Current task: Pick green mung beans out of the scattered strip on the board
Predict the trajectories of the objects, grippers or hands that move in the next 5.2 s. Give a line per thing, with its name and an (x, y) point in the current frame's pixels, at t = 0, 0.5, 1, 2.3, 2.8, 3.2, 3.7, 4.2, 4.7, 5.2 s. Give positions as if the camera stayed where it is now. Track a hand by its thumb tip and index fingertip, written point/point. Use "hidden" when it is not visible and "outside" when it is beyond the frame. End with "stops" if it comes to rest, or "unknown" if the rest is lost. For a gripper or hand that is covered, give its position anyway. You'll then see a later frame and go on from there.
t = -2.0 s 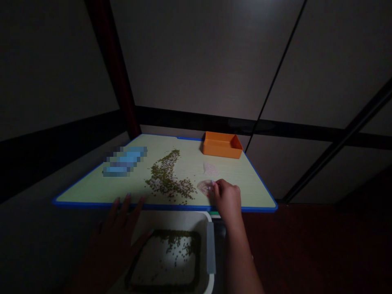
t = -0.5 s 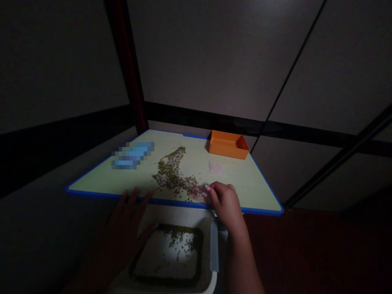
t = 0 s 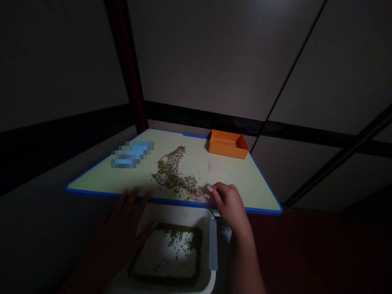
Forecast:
translucent pink plastic scraper: (201, 194) (201, 194) (201, 193) (194, 194) (195, 192) (190, 195) (190, 191) (189, 194) (190, 195) (212, 194)
right hand: (209, 188)/(208, 197) (210, 187)/(209, 197) (208, 186)/(207, 195) (203, 188)/(202, 195) (202, 187)/(201, 194) (201, 189)/(197, 195) (198, 187)/(195, 192) (198, 188)/(195, 194) (198, 189)/(195, 194) (222, 189)/(219, 196)

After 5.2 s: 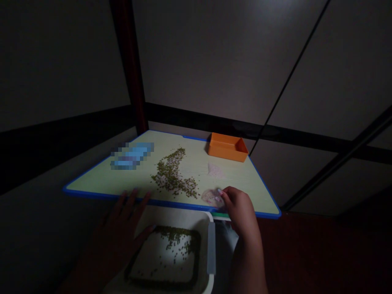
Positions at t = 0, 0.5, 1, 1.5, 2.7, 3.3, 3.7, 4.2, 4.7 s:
translucent pink plastic scraper: (212, 197) (202, 192) (220, 192) (212, 199) (201, 195) (220, 186) (216, 185) (215, 191) (215, 193)
right hand: (221, 192)/(218, 199) (210, 186)/(206, 191) (229, 189)/(227, 195) (221, 193)/(219, 200) (209, 190)/(209, 198) (230, 183)/(228, 190) (224, 183)/(222, 189) (224, 186)/(221, 194) (224, 188)/(223, 196)

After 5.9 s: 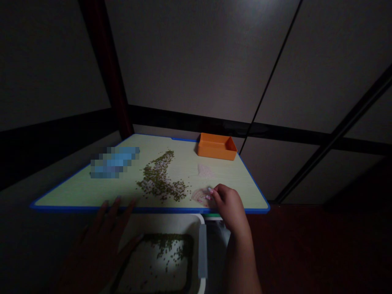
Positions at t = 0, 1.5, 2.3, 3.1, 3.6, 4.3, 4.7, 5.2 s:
translucent pink plastic scraper: (202, 195) (194, 201) (205, 192) (196, 204) (196, 201) (197, 196) (197, 196) (195, 194)
right hand: (211, 190)/(211, 198) (202, 194)/(204, 203) (213, 188)/(212, 195) (200, 207)/(202, 214) (198, 208)/(200, 211) (200, 203)/(203, 205) (201, 202)/(203, 204) (198, 201)/(199, 203)

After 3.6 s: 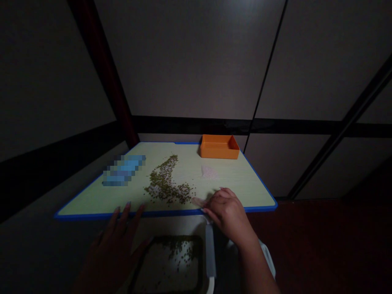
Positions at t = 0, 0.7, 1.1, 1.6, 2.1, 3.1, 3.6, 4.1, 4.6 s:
translucent pink plastic scraper: (200, 203) (202, 198) (201, 197) (199, 196) (198, 196) (207, 188) (203, 187) (217, 177) (230, 182)
right hand: (203, 209)/(205, 213) (205, 204)/(208, 206) (205, 203)/(208, 205) (203, 202)/(204, 204) (202, 201)/(203, 204) (210, 192)/(210, 194) (205, 189)/(206, 192) (227, 180)/(224, 184) (241, 183)/(238, 186)

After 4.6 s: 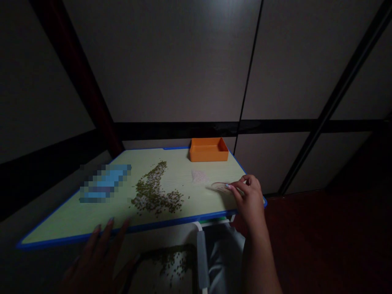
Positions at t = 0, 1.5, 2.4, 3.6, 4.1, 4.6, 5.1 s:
translucent pink plastic scraper: (220, 185) (199, 185) (184, 208) (184, 205) (194, 189) (206, 189) (202, 201)
right hand: (231, 185)/(228, 188) (206, 185)/(204, 187) (190, 203)/(190, 204) (192, 200)/(192, 197) (204, 192)/(202, 186) (215, 187)/(215, 193) (207, 194)/(209, 203)

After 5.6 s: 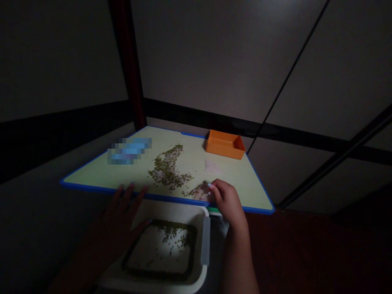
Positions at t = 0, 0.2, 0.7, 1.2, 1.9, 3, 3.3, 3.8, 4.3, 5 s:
translucent pink plastic scraper: (203, 191) (204, 191) (202, 191) (194, 190) (192, 192) (194, 189) (191, 191) (198, 188) (189, 191) (188, 191)
right hand: (210, 185)/(210, 194) (212, 183)/(211, 192) (209, 184)/(208, 193) (200, 184)/(200, 193) (199, 185)/(199, 194) (201, 184)/(200, 192) (199, 183)/(198, 193) (205, 182)/(204, 190) (198, 183)/(197, 193) (196, 183)/(195, 192)

